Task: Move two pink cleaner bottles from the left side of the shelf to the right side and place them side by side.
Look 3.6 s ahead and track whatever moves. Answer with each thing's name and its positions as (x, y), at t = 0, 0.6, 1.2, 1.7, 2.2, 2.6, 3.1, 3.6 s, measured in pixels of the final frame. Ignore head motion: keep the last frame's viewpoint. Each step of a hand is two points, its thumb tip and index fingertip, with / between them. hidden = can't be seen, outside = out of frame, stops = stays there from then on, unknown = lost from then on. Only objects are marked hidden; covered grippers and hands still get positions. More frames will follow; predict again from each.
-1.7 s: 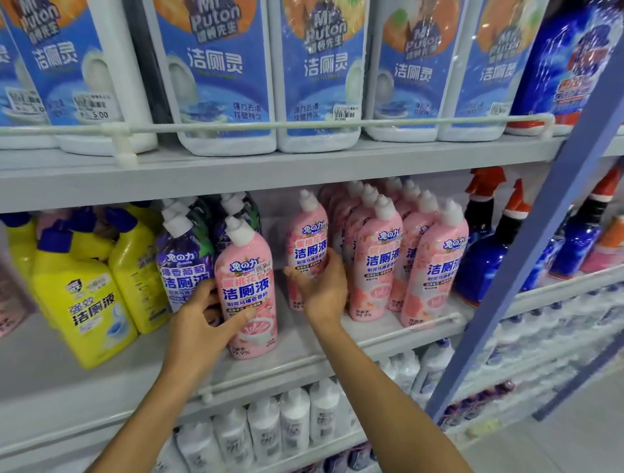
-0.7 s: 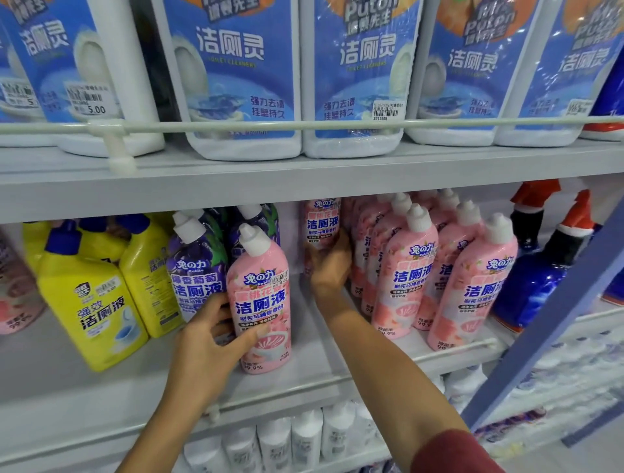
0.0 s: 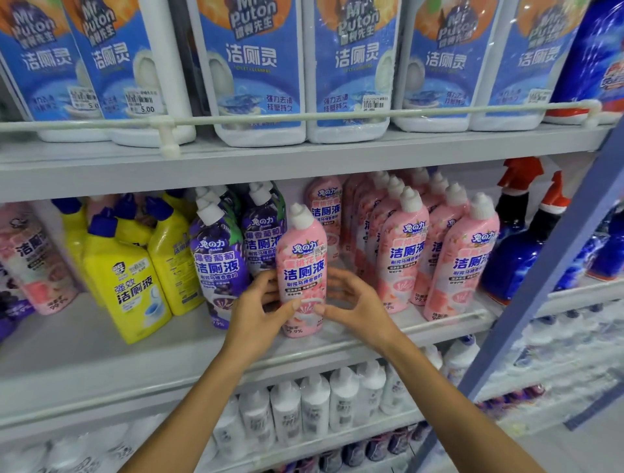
pink cleaner bottle: (302, 273) (318, 269) (333, 236) (327, 225) (327, 224) (327, 224) (326, 223) (316, 225)
left hand: (299, 304)/(289, 277) (244, 288)/(227, 277) (236, 292)/(208, 269) (237, 289)/(208, 268) (240, 298)/(209, 273) (246, 301)/(216, 279) (232, 305)/(205, 278) (79, 381)/(42, 336)
right hand: (318, 310)/(327, 274) (293, 302)/(339, 271) (314, 264)/(347, 243) (311, 252)/(342, 235) (311, 249)/(343, 231) (312, 249)/(342, 228) (309, 260)/(339, 234) (165, 348)/(183, 298)

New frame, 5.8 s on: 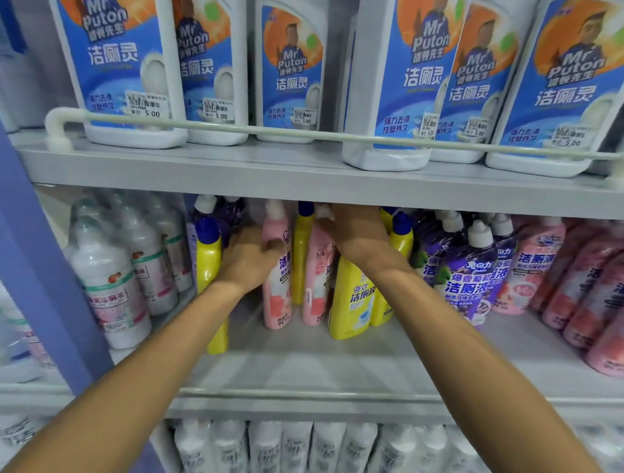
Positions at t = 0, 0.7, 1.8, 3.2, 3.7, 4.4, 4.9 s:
pink cleaner bottle: (277, 266) (276, 293) (493, 317) (512, 312) (559, 316) (578, 309) (569, 294)
pink cleaner bottle: (318, 268) (316, 301) (585, 322) outside outside outside hidden
left hand: (281, 243)/(273, 249) (276, 305)/(272, 277) (502, 343)/(490, 308) (521, 347)/(506, 316) (554, 361)/(540, 328) (563, 354)/(555, 326) (485, 306)/(452, 281)
right hand: (325, 220)/(324, 221) (310, 260)/(337, 238) (530, 337)/(585, 304) (558, 323)/(571, 296) (559, 347)/(584, 317) (570, 337)/(597, 315) (555, 317)/(578, 302)

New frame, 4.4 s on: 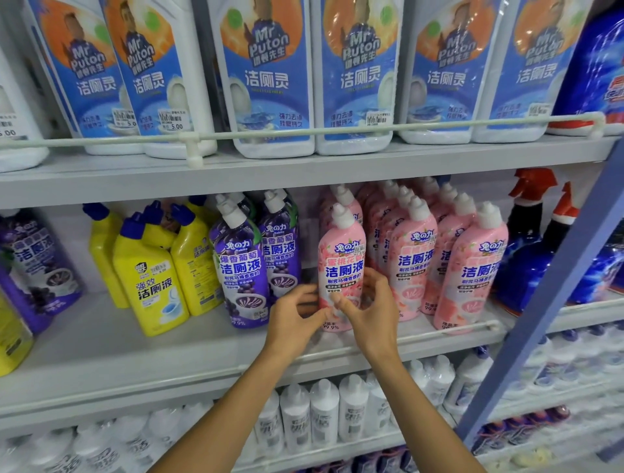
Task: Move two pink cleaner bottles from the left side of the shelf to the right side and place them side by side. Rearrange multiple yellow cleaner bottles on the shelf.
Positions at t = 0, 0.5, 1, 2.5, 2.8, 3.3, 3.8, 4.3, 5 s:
pink cleaner bottle: (341, 270) (347, 257) stops
yellow cleaner bottle with blue cap: (149, 280) (149, 280) (149, 280) (149, 280) (149, 280) (149, 280) (143, 278) (50, 302) outside
yellow cleaner bottle with blue cap: (197, 262) (197, 262) (197, 262) (197, 262) (197, 262) (197, 262) (183, 262) (146, 283) (59, 305)
left hand: (330, 313)/(324, 288) (250, 282)/(219, 264) (241, 292)/(218, 271) (211, 324)/(189, 289) (143, 334)/(123, 293) (61, 326)/(53, 280) (140, 279)/(127, 258) (49, 300)/(28, 277) outside
right hand: (332, 296)/(360, 272) (336, 280)/(359, 262) (339, 281)/(364, 262) (289, 311)/(314, 276) (198, 319)/(224, 275) (103, 298)/(142, 253) (148, 230)/(170, 207) (130, 238)/(129, 220) (34, 273)/(67, 242)

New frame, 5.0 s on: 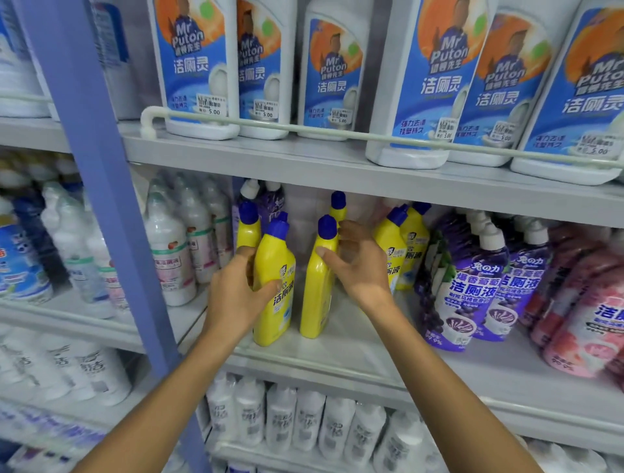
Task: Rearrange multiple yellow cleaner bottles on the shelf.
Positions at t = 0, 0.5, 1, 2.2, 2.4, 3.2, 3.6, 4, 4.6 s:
yellow cleaner bottle with blue cap: (273, 285) (313, 265) (308, 250) (310, 214) stops
yellow cleaner bottle with blue cap: (318, 280) (346, 269) (356, 254) (363, 219) stops
yellow cleaner bottle with blue cap: (248, 239) (248, 239) (248, 239) (247, 254) (247, 256) (296, 268) (308, 258) stops
yellow cleaner bottle with blue cap: (388, 252) (388, 252) (388, 252) (396, 260) (394, 260) (347, 274) (337, 263) (335, 259) (334, 258)
left hand: (283, 281)/(265, 256) (323, 259)/(301, 255) (310, 247)/(292, 245) (286, 230)/(272, 217) (267, 251)/(246, 228) (300, 277)/(290, 252) (321, 263)/(305, 254) stops
right hand: (317, 249)/(336, 227) (337, 259)/(347, 239) (347, 258)/(361, 247) (394, 241)/(427, 223) (382, 256)/(407, 232) (347, 281)/(363, 267) (328, 267)/(350, 257) (326, 263)/(347, 255) (324, 262)/(345, 254)

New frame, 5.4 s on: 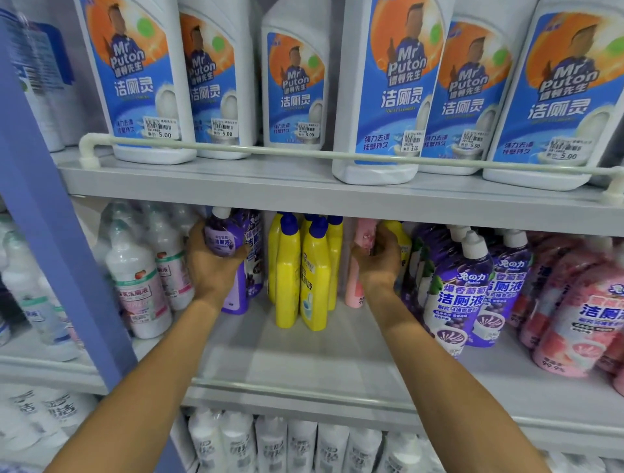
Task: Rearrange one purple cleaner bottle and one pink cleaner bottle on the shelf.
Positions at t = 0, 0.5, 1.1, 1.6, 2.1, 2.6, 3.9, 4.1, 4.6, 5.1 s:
pink cleaner bottle: (360, 263) (352, 269) (338, 300) (488, 340) outside outside outside outside outside outside
purple cleaner bottle: (228, 261) (218, 270) (246, 295) (494, 345) outside outside (581, 316) (578, 315) (568, 323) (564, 329)
left hand: (249, 248)/(218, 221) (245, 271)/(218, 238) (291, 322)/(270, 285) (451, 364)/(421, 314) (559, 362)/(509, 320) (549, 367)/(499, 325) (540, 338)/(488, 324) (541, 338)/(489, 322) (532, 350)/(501, 325) (507, 359)/(507, 339)
right hand: (350, 246)/(371, 229) (356, 258)/(366, 248) (333, 320)/(354, 286) (446, 357)/(462, 313) (576, 356)/(603, 321) (607, 373)/outside outside outside outside outside

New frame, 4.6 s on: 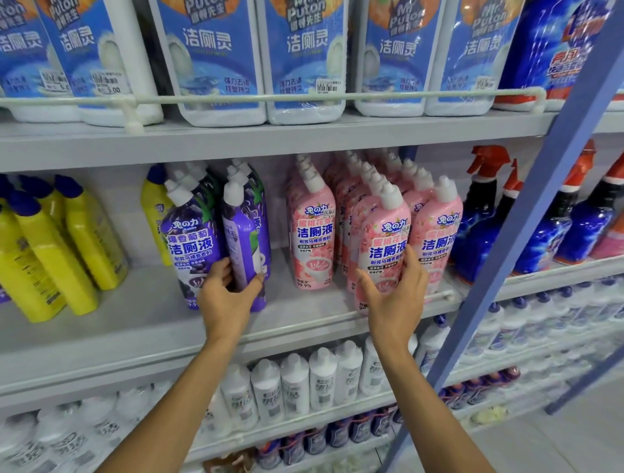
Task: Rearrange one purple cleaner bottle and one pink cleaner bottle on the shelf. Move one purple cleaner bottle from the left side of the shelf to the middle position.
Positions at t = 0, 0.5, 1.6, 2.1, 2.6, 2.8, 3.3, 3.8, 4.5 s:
left hand: (262, 277)/(240, 262) (241, 290)/(240, 273) (257, 271)/(237, 275) (254, 274)/(233, 270) (204, 320)/(178, 274) (86, 379)/(65, 316) outside outside outside
right hand: (361, 268)/(410, 247) (361, 270)/(409, 248) (361, 275)/(406, 250) (363, 276)/(406, 254) (291, 324)/(335, 282) (154, 373)/(199, 305) outside (25, 193)/(61, 171) (73, 220)/(94, 205)

